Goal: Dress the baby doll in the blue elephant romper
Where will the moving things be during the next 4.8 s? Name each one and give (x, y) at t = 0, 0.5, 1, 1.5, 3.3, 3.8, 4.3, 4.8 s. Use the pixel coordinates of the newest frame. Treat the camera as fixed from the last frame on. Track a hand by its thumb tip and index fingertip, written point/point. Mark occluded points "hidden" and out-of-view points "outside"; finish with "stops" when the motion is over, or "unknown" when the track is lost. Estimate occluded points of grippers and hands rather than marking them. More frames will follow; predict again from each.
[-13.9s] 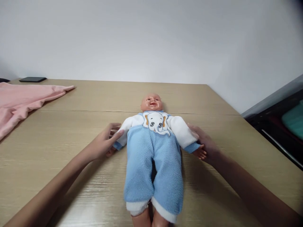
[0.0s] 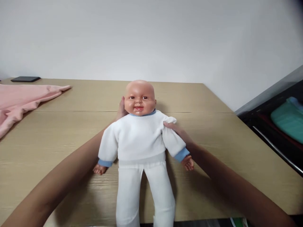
baby doll: (141, 150) (143, 131) (142, 128) (143, 130) (141, 127) stops
blue elephant romper: hidden hidden hidden hidden hidden (162, 216) (162, 216) outside
left hand: (124, 93)/(139, 94) (134, 92)/(148, 100) (135, 93)/(145, 101) (140, 105)/(139, 96) (101, 130)/(103, 130) unknown
right hand: (163, 123)/(159, 130) (166, 124)/(166, 120) stops

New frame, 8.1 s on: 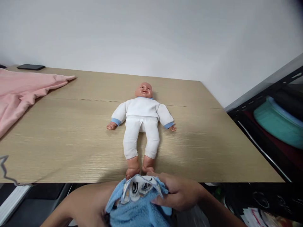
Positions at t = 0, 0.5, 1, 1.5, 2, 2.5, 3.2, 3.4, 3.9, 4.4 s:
blue elephant romper: (139, 206) (137, 186) (138, 177) (133, 177) (135, 168) (138, 160) (140, 144) (144, 146) (153, 148) (152, 151)
right hand: (153, 214)/(142, 201) (150, 206)/(140, 187) (147, 223)/(129, 188) (143, 179)/(137, 158) (144, 167)/(138, 145) (146, 157)/(137, 143) (139, 145)/(144, 139) (151, 142)/(154, 141) (153, 147)/(152, 138) (164, 166)/(155, 144)

